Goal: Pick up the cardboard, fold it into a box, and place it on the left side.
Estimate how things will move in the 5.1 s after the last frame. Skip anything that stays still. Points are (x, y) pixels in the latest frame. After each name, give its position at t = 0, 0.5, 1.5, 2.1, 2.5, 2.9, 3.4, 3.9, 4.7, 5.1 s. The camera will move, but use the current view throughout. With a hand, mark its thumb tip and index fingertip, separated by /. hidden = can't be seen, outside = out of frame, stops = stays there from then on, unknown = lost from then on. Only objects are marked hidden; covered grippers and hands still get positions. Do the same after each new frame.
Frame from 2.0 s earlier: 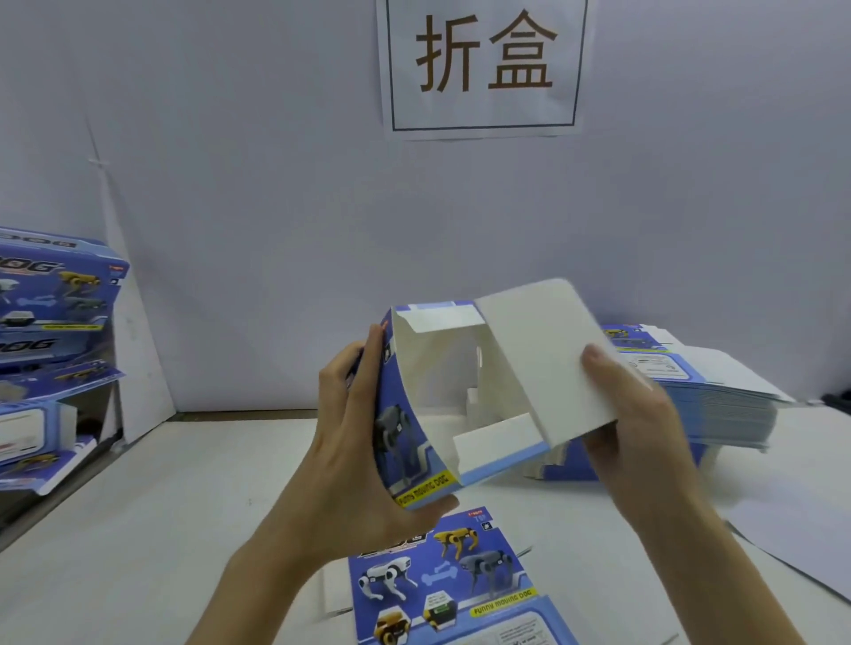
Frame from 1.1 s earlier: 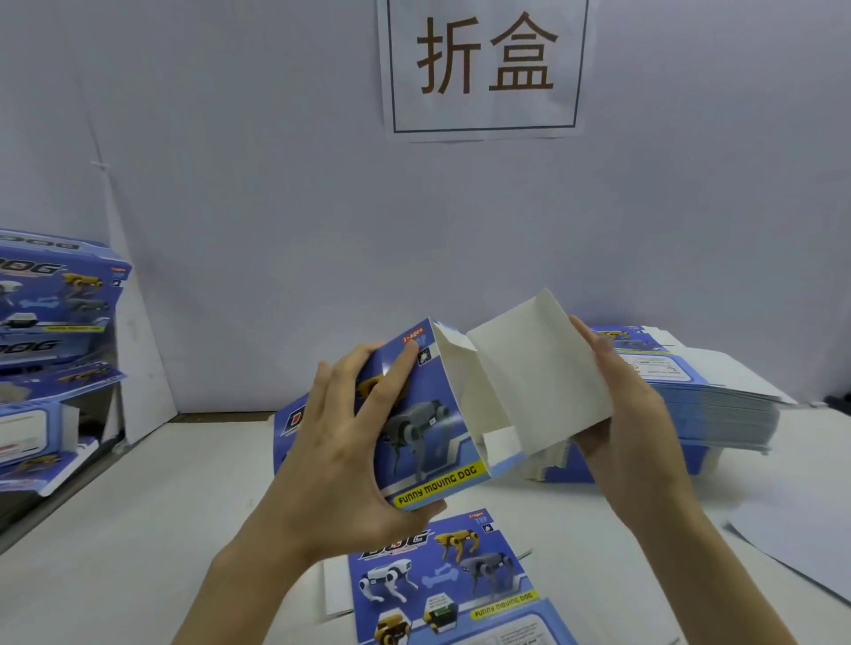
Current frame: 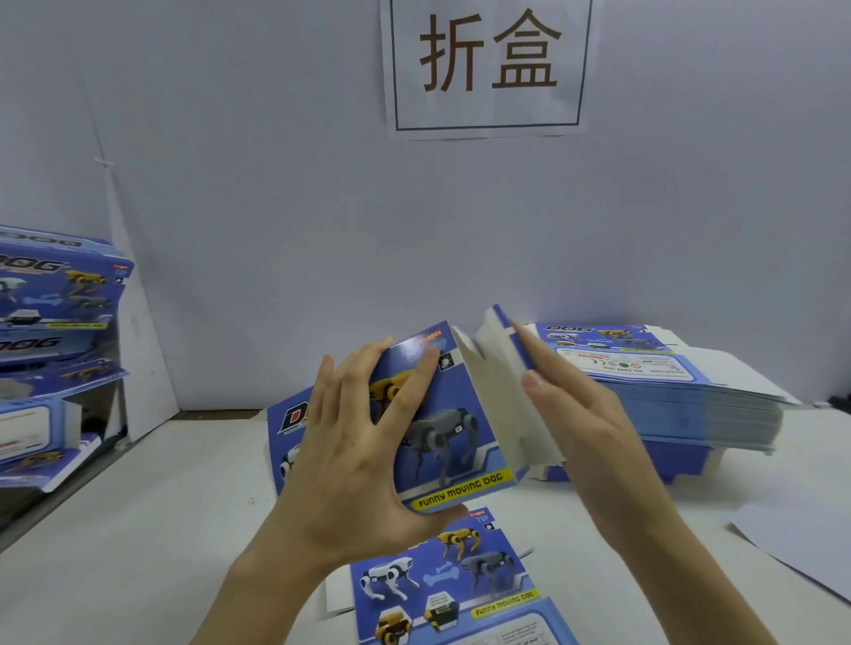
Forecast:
blue robot dog toy box: (396, 426) (398, 421) (371, 414) (398, 375) (449, 510) (442, 511) (447, 517) stops
left hand: (473, 500)/(427, 346) (485, 491)/(423, 334) (454, 486)/(411, 335) (384, 391)/(348, 364) (434, 533)/(413, 432) (433, 529)/(409, 444) (425, 500)/(396, 396) (378, 443)/(369, 398) (429, 522)/(418, 467) (424, 525)/(414, 476)
right hand: (510, 375)/(501, 326) (491, 424)/(474, 328) (451, 443)/(451, 337) (455, 439)/(490, 356) (514, 396)/(477, 386) (514, 431)/(503, 389) (500, 439)/(482, 421) (487, 447)/(478, 440) (483, 341)/(478, 317) (470, 432)/(474, 455)

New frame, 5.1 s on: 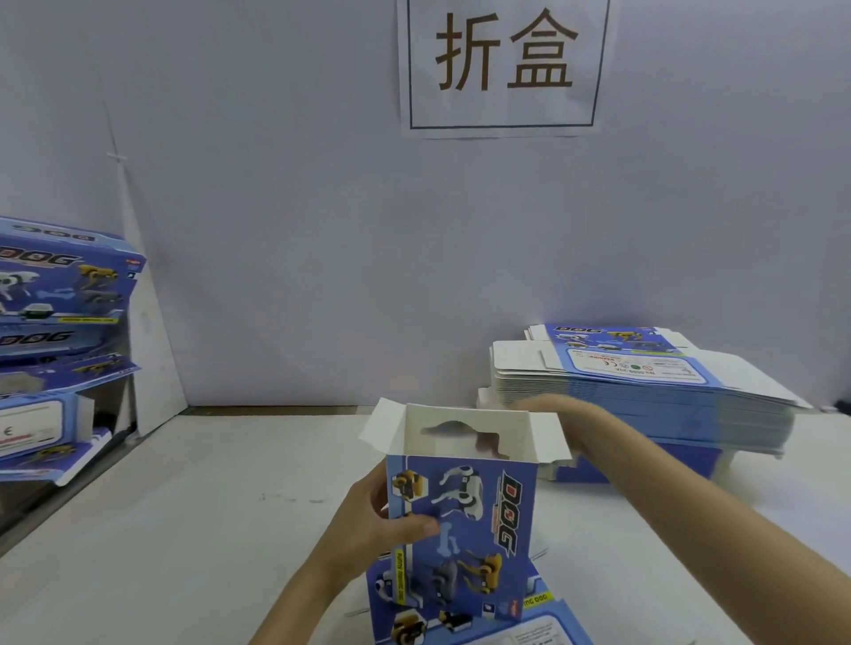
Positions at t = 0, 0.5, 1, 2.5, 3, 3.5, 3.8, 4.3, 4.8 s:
blue robot dog toy box: (460, 521) (460, 523) (463, 522) (433, 373) (431, 379) (351, 351) outside outside outside
blue robot dog toy box: (503, 630) (503, 630) (503, 630) (503, 630) (503, 630) (503, 630) (503, 630) (440, 615) (435, 567)
left hand: (441, 524)/(428, 474) (442, 519)/(431, 473) (443, 515)/(432, 469) (403, 399)/(416, 417) (403, 399)/(418, 428) (313, 395)/(331, 369) (53, 232)/(84, 234) (427, 586)/(407, 537) (387, 515)/(362, 477)
right hand: (484, 432)/(488, 455) (483, 350)/(476, 329) (468, 342)/(458, 336) (472, 409)/(497, 340) (466, 423)/(493, 343) (437, 429)/(459, 360) (423, 465)/(415, 398) (413, 547)/(393, 533) (444, 489)/(426, 446)

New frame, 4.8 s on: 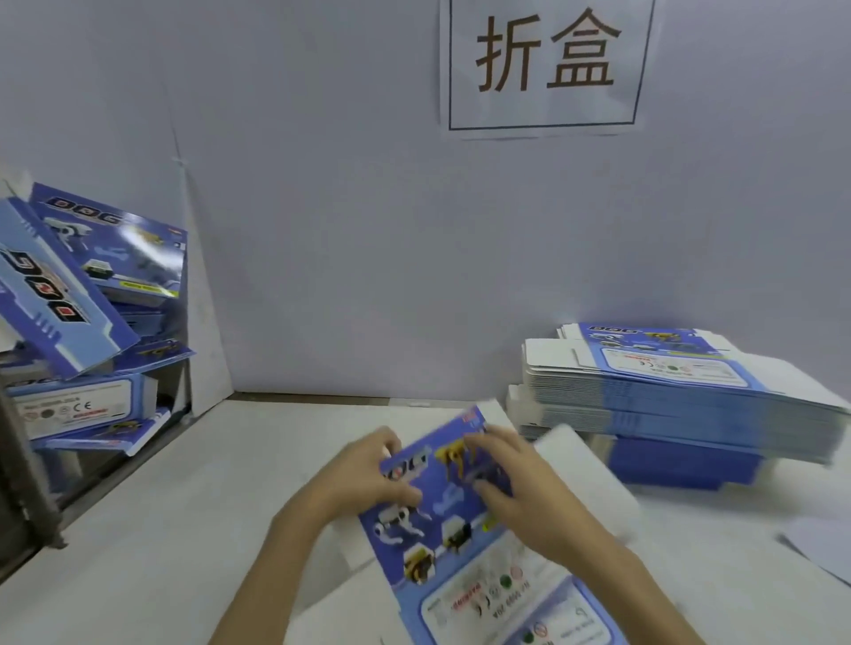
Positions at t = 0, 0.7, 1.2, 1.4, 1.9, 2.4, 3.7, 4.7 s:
blue robot dog toy box: (472, 539) (487, 340) (497, 335) (494, 333) (470, 347) (488, 403) (502, 413) (510, 387)
left hand: (421, 498)/(398, 461) (454, 429)/(464, 420) (440, 410)/(450, 379) (448, 423)/(434, 350) (474, 415)/(446, 379) (452, 447)/(437, 415) (434, 390)/(424, 385) (490, 454)/(446, 333)
right hand: (475, 477)/(459, 435) (491, 408)/(567, 337) (531, 419)/(514, 333) (547, 403)/(547, 345) (545, 401)/(517, 361) (548, 405)/(534, 399) (553, 401)/(541, 385) (590, 367)/(620, 293)

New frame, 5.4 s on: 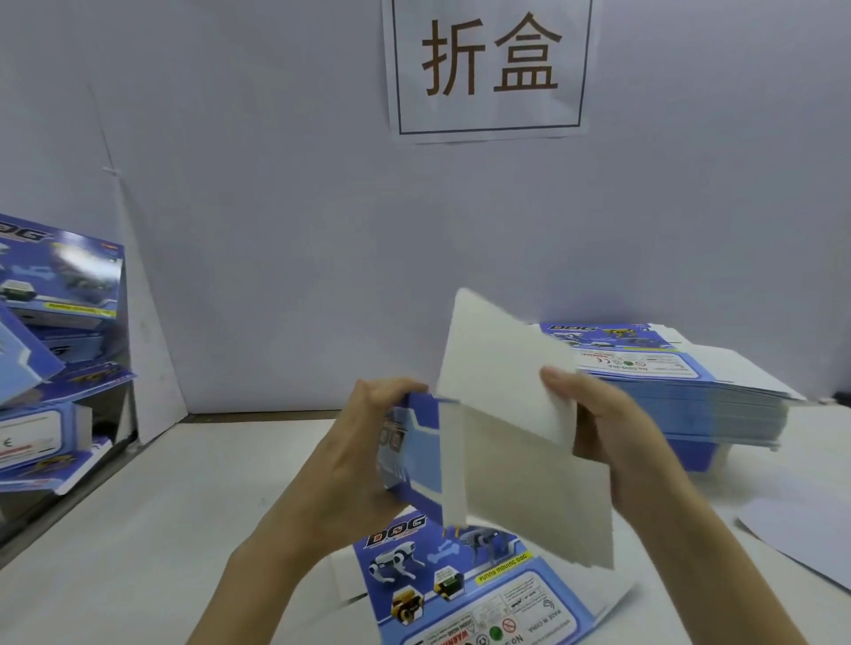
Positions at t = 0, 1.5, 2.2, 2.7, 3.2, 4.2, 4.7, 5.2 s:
blue robot dog toy box: (465, 452) (459, 411) (440, 411) (463, 417) (438, 391) (409, 415) (404, 427) (408, 429)
left hand: (441, 501)/(429, 393) (441, 460)/(416, 348) (383, 399)/(394, 427) (387, 395)/(383, 447) (484, 489)/(373, 338) (444, 501)/(402, 331) (461, 508)/(420, 351) (456, 517)/(427, 353)
right hand: (526, 393)/(515, 393) (534, 402)/(547, 434) (505, 395)/(523, 436) (519, 413)/(518, 404) (509, 415)/(490, 455) (568, 370)/(564, 342) (571, 358)/(550, 351) (559, 351)/(546, 346)

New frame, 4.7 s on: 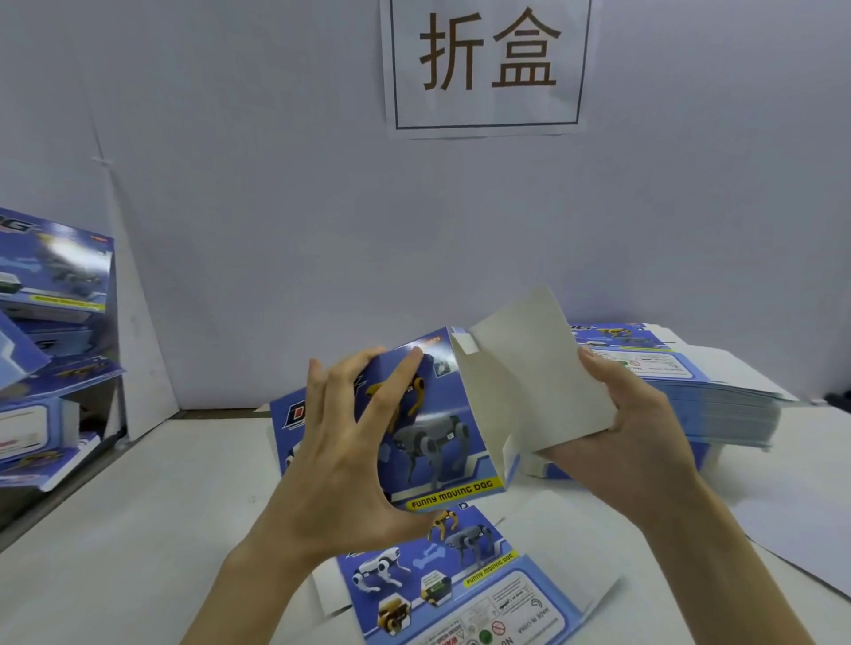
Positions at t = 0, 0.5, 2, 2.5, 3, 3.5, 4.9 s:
blue robot dog toy box: (396, 426) (399, 427) (397, 428) (424, 347) (445, 508) (440, 502) (435, 515)
left hand: (453, 508)/(413, 349) (448, 517)/(420, 351) (468, 510)/(435, 347) (362, 386)/(305, 331) (433, 526)/(383, 376) (430, 517)/(392, 408) (434, 534)/(353, 428)
right hand: (566, 357)/(545, 350) (554, 350)/(541, 345) (462, 429)/(470, 320) (495, 394)/(525, 333) (507, 395)/(480, 378) (492, 434)/(473, 423) (480, 470)/(470, 449)

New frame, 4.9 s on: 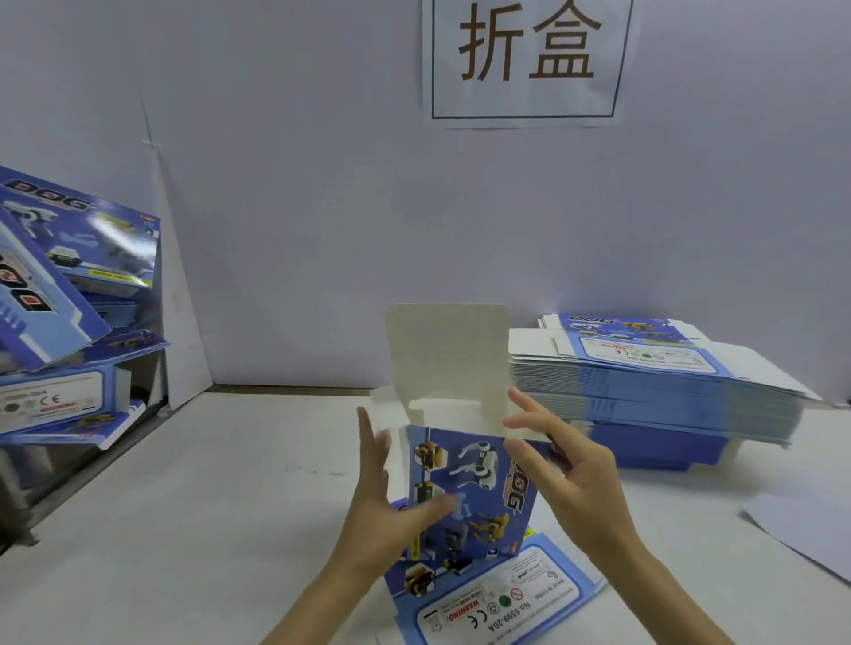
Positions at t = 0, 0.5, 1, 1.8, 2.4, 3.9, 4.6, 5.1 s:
blue robot dog toy box: (465, 485) (465, 489) (467, 495) (463, 488) (459, 488) (420, 310) (33, 220) (33, 220)
flat blue cardboard box blank: (485, 582) (485, 582) (485, 582) (485, 582) (485, 582) (485, 582) (463, 542) (472, 554)
left hand: (464, 503)/(387, 404) (449, 513)/(429, 457) (449, 514)/(424, 454) (458, 503)/(423, 435) (453, 529)/(420, 446) (370, 382)/(382, 340) (435, 549)/(396, 483) (442, 558)/(399, 501)
right hand: (511, 445)/(501, 426) (482, 320)/(478, 298) (485, 417)/(489, 424) (463, 321)/(450, 327) (472, 310)/(472, 280) (468, 380)/(502, 317) (426, 453)/(424, 414) (455, 461)/(449, 439)

